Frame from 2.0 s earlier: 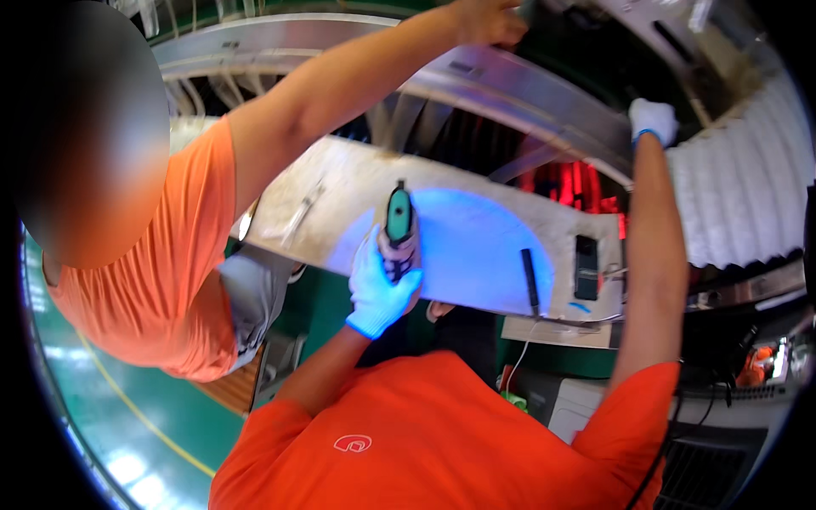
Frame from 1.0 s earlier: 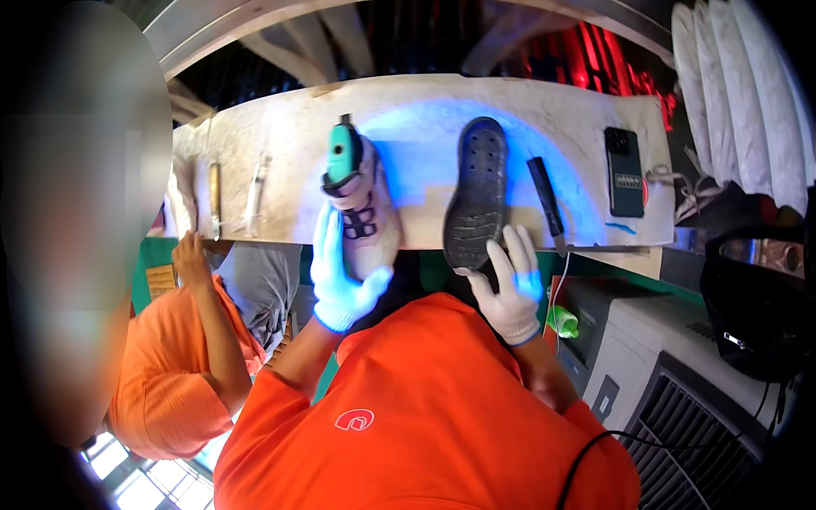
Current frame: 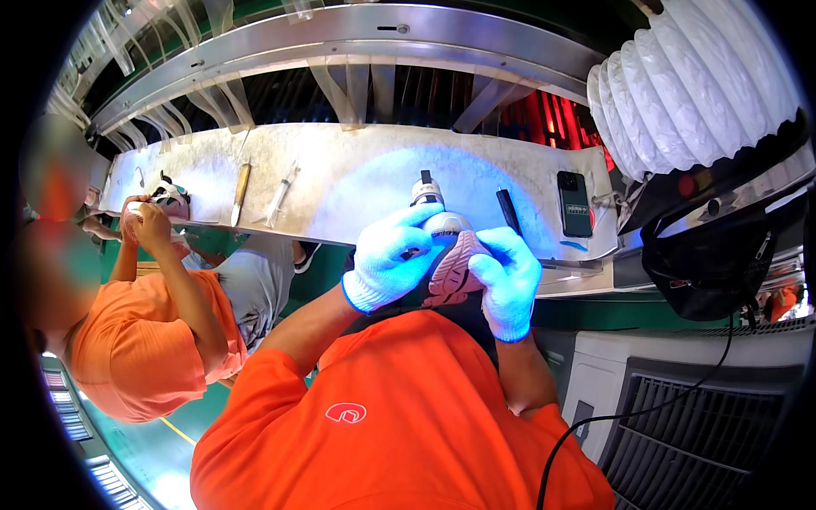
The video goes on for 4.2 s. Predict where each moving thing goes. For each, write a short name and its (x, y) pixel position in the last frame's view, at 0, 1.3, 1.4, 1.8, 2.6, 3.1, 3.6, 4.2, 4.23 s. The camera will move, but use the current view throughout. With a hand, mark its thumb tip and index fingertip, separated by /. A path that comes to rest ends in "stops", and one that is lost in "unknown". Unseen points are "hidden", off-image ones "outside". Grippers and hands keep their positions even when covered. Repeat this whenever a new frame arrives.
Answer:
white and pink sneaker upper on a teal last: (431, 214) (423, 236) (425, 235) (423, 235) (418, 228) (422, 227) (420, 220) (409, 223) (409, 223)
black shoe sole with pink tread: (453, 270) (436, 286) (438, 287) (430, 292) (409, 286) (410, 280) (412, 270) (400, 275) (399, 274)
left hand: (437, 246)/(433, 238) (430, 294)/(410, 290) (434, 295)/(413, 288) (414, 295)/(417, 258) (406, 297)/(405, 251) (403, 295)/(404, 247) (402, 289)/(402, 238) (390, 291)/(395, 245) (387, 289)/(394, 246)
right hand: (470, 259)/(473, 236) (436, 294)/(447, 283) (440, 294)/(448, 284) (415, 297)/(463, 253) (399, 291)/(427, 233) (399, 284)/(428, 228) (391, 270)/(431, 215) (383, 278)/(413, 240) (381, 279)/(411, 241)

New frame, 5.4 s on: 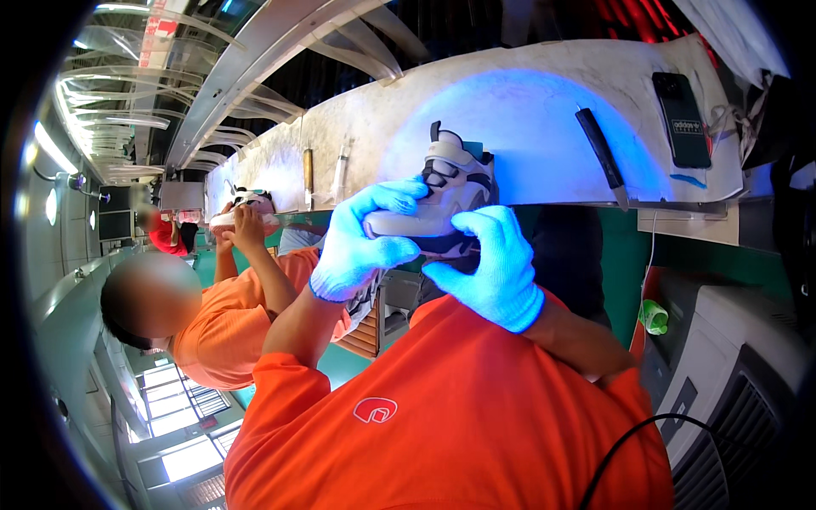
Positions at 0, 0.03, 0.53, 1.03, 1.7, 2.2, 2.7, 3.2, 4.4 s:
white and pink sneaker upper on a teal last: (441, 194) (440, 193) (440, 188) (431, 172) (437, 174) (430, 168) (430, 172) (444, 172) (434, 164)
black shoe sole with pink tread: (442, 245) (441, 245) (437, 240) (426, 222) (432, 217) (426, 211) (416, 220) (434, 211) (446, 205)
left hand: (413, 257)/(411, 207) (412, 257)/(411, 207) (403, 254)/(404, 208) (413, 234)/(402, 194) (401, 230)/(395, 188) (394, 218)/(397, 165) (432, 201)/(406, 176) (418, 230)/(426, 175) (444, 216)/(408, 164)
right hand: (437, 261)/(457, 218) (437, 262)/(457, 219) (434, 251)/(447, 210) (419, 236)/(428, 187) (435, 231)/(459, 209) (428, 227)/(450, 177) (418, 228)/(433, 179) (444, 228)/(459, 171) (435, 222)/(453, 169)

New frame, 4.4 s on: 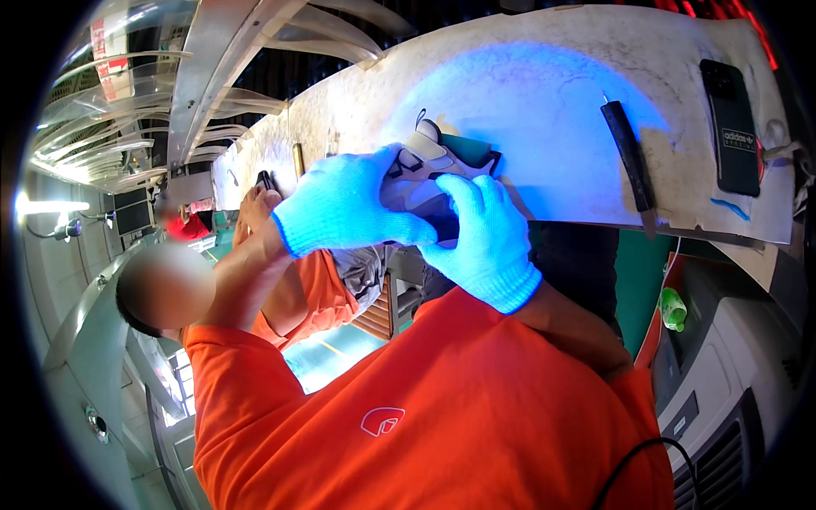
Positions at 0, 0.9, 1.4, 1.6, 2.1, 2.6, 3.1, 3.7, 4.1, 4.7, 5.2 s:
white and pink sneaker upper on a teal last: (421, 171) (439, 192) (475, 175) (473, 215) (406, 250) (434, 233) (485, 233) (491, 248) (481, 238) (477, 253) (474, 222)
black shoe sole with pink tread: (436, 219) (427, 241) (494, 226) (495, 275) (400, 308) (426, 330) (485, 351) (492, 346) (482, 343) (456, 308) (449, 328)
left hand: (430, 240)/(393, 168) (362, 303)/(399, 190) (492, 274)/(479, 235) (512, 283)/(486, 251) (429, 332)/(393, 297) (421, 338)/(411, 319) (478, 366)/(466, 334) (494, 353)/(494, 314) (491, 361)/(489, 316) (468, 336)/(461, 275) (455, 328)/(442, 299)
right hand: (426, 236)/(442, 178) (470, 267)/(509, 185) (503, 277)/(552, 205) (447, 327)/(477, 210) (378, 327)/(389, 274) (423, 337)/(417, 276) (474, 339)/(486, 295) (486, 360)/(500, 335) (487, 361)/(498, 331) (431, 353)/(438, 300) (450, 348)/(423, 323)

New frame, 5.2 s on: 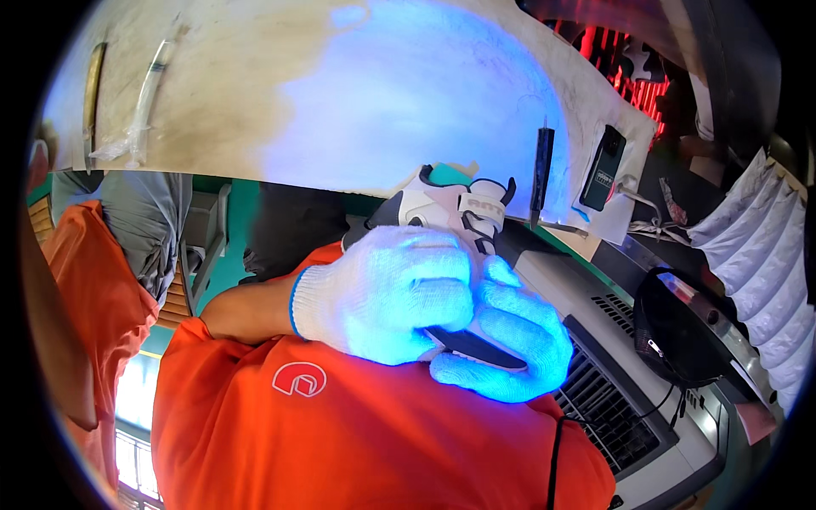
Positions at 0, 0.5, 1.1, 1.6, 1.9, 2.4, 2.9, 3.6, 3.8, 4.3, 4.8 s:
white and pink sneaker upper on a teal last: (453, 223) (429, 147) (425, 155) (429, 147) (431, 136) (434, 129) (417, 150) (490, 107) (544, 145) (564, 179) (567, 185)
black shoe sole with pink tread: (462, 344) (468, 248) (412, 210) (422, 211) (429, 208) (440, 201) (402, 201) (529, 141) (571, 174) (585, 199) (590, 206)
left hand: (446, 339)/(451, 318) (457, 251)/(478, 214) (375, 246)/(364, 176) (401, 215)/(405, 194) (408, 219)/(406, 194) (427, 219)/(436, 178) (328, 113)/(338, 65) (501, 207)/(531, 101) (521, 212)/(551, 98) (533, 219)/(547, 127) (530, 225)/(551, 122)
right hand: (442, 358)/(452, 352) (449, 269)/(478, 205) (430, 230)/(471, 172) (428, 229)/(463, 167) (428, 229)/(463, 170) (440, 216)/(467, 146) (470, 195)/(504, 167) (547, 98)/(500, 68) (624, 206)/(598, 104) (644, 241)/(642, 130) (646, 278)/(637, 127)

